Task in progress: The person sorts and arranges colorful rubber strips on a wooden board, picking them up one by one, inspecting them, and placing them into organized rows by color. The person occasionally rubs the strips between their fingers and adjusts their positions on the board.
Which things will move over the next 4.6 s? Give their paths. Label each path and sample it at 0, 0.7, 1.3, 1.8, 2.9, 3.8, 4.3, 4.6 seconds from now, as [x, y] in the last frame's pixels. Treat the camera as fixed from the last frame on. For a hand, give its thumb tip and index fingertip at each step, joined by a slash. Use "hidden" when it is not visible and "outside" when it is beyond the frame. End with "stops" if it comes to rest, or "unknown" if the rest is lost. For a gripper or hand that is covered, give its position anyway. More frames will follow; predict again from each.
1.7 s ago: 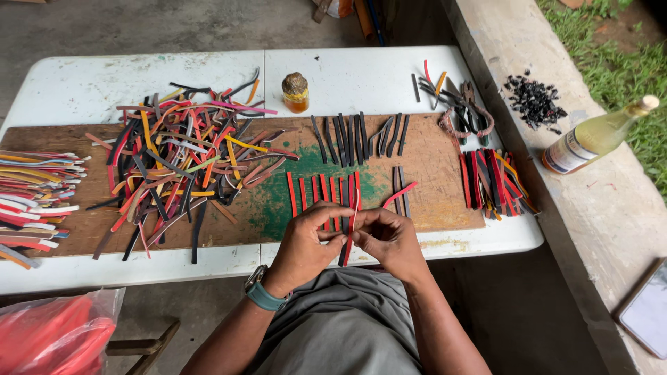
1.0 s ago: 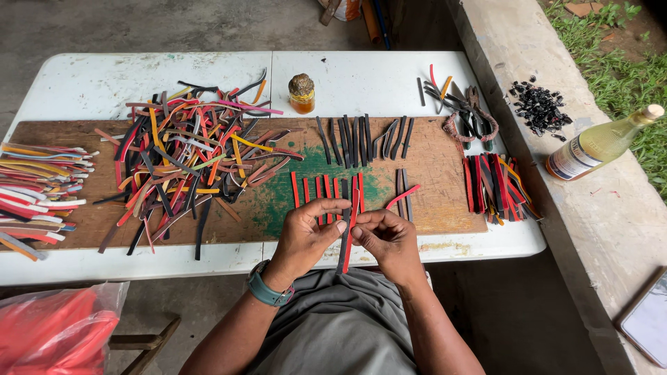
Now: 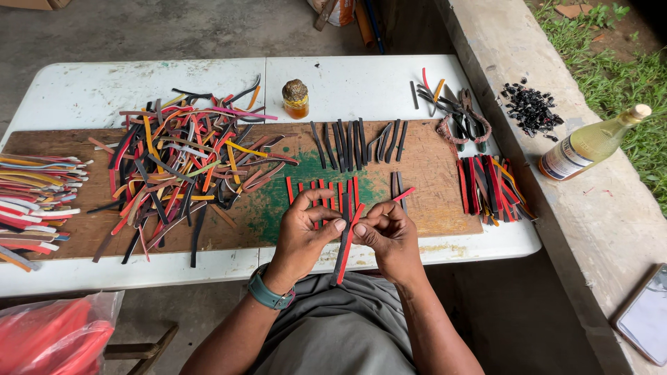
red and black rubber strip pair: [346, 243] [347, 242] [355, 246] [357, 250] [357, 238] [363, 214] [499, 179] hidden
left hand: [343, 222]/[334, 193] [347, 223]/[337, 194] [351, 222]/[345, 198] [351, 212]/[344, 195] [351, 202]/[341, 188] [349, 184]/[338, 172] [329, 198]/[322, 186] [297, 202]/[292, 198]
right hand: [361, 224]/[369, 219] [359, 227]/[370, 222] [366, 216]/[374, 202] [367, 215]/[366, 213] [365, 211]/[364, 204] [370, 246]/[372, 218] [511, 191]/[506, 178] [501, 183]/[510, 169]

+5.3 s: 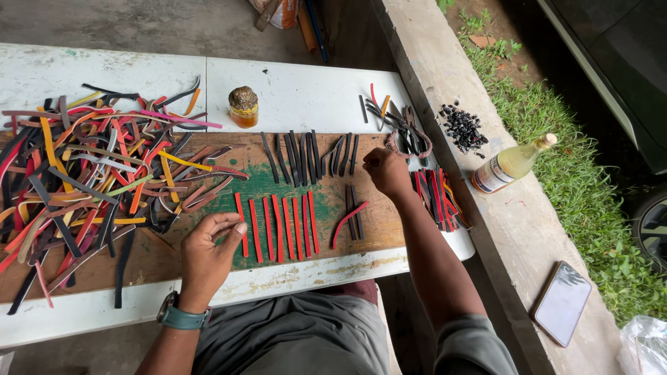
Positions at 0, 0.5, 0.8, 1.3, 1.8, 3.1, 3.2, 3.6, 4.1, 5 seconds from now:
black rubber strip: [353, 155] [381, 143] [356, 171] [301, 235] [296, 238] [320, 234] [322, 239] [260, 237] [252, 241] [276, 171]
red rubber strip: [344, 220] [344, 220] [344, 220] [349, 224] [356, 232] [360, 237] [370, 231] [338, 228] [358, 204] [391, 222]
left hand: [244, 225]/[239, 217] [229, 234]/[223, 224] [311, 226]/[310, 210] [298, 230]/[297, 212] [297, 242]/[288, 220] [319, 253]/[323, 218] [322, 250]/[328, 221] [260, 251]/[260, 215] [253, 259]/[252, 219] [281, 193]/[276, 156]
right hand: [363, 163]/[364, 158] [372, 155]/[382, 160] [337, 221]/[339, 219] [368, 211]/[364, 203] [381, 223]/[380, 221] [357, 264]/[355, 241] [366, 259]/[366, 235] [337, 254]/[335, 230] [353, 227]/[357, 206] [392, 243]/[391, 227]

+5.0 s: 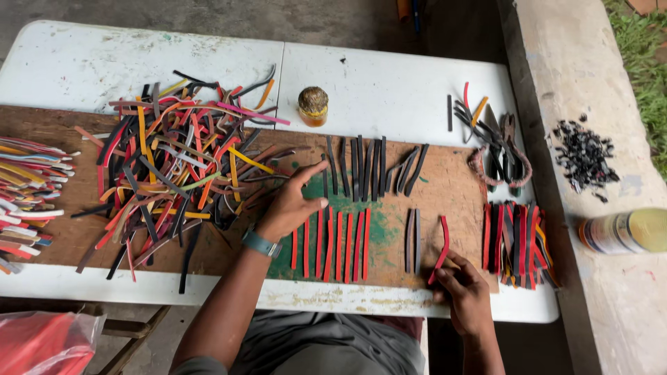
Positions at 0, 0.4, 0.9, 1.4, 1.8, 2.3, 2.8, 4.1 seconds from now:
black rubber strip: [324, 179] [318, 168] [332, 187] [406, 262] [384, 295] [374, 303] [369, 310] [373, 317]
red rubber strip: [445, 249] [439, 250] [438, 246] [419, 259] [398, 289] [383, 303] [386, 290] [383, 290]
left hand: [326, 203]/[326, 163] [321, 183]/[319, 146] [332, 205]/[336, 173] [393, 291]/[418, 256] [377, 331]/[394, 283] [367, 338]/[384, 289] [366, 337]/[378, 285] [369, 335]/[387, 299]
right hand: [441, 273]/[444, 253] [434, 276]/[438, 255] [436, 271]/[438, 253] [410, 299]/[417, 263] [393, 331]/[399, 290] [387, 335]/[392, 297] [381, 332]/[392, 299] [380, 320]/[379, 305]

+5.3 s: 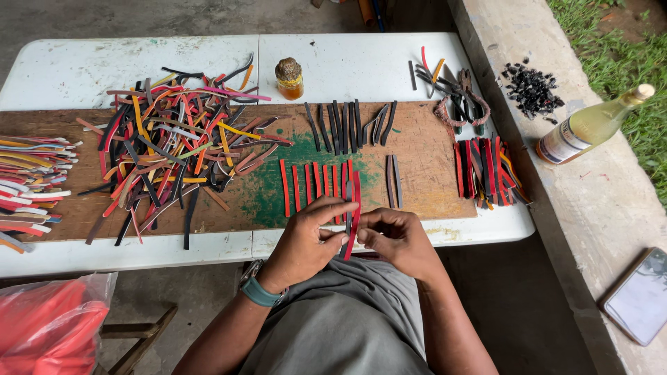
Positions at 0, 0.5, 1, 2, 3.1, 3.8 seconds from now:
black rubber strip: [349, 219] [341, 218] [341, 223] [343, 221] [345, 233] [341, 236]
red rubber strip: [356, 216] [357, 222] [350, 219] [349, 220] [349, 232] [346, 236]
left hand: [346, 237]/[357, 205] [338, 220]/[340, 203] [338, 228]/[342, 208] [342, 218]/[339, 180] [345, 214]/[342, 195] [343, 216]/[343, 196]
right hand: [358, 235]/[357, 232] [361, 221]/[361, 218] [355, 229]/[354, 224] [360, 223]/[356, 219] [357, 219]/[357, 213] [355, 219]/[356, 218]

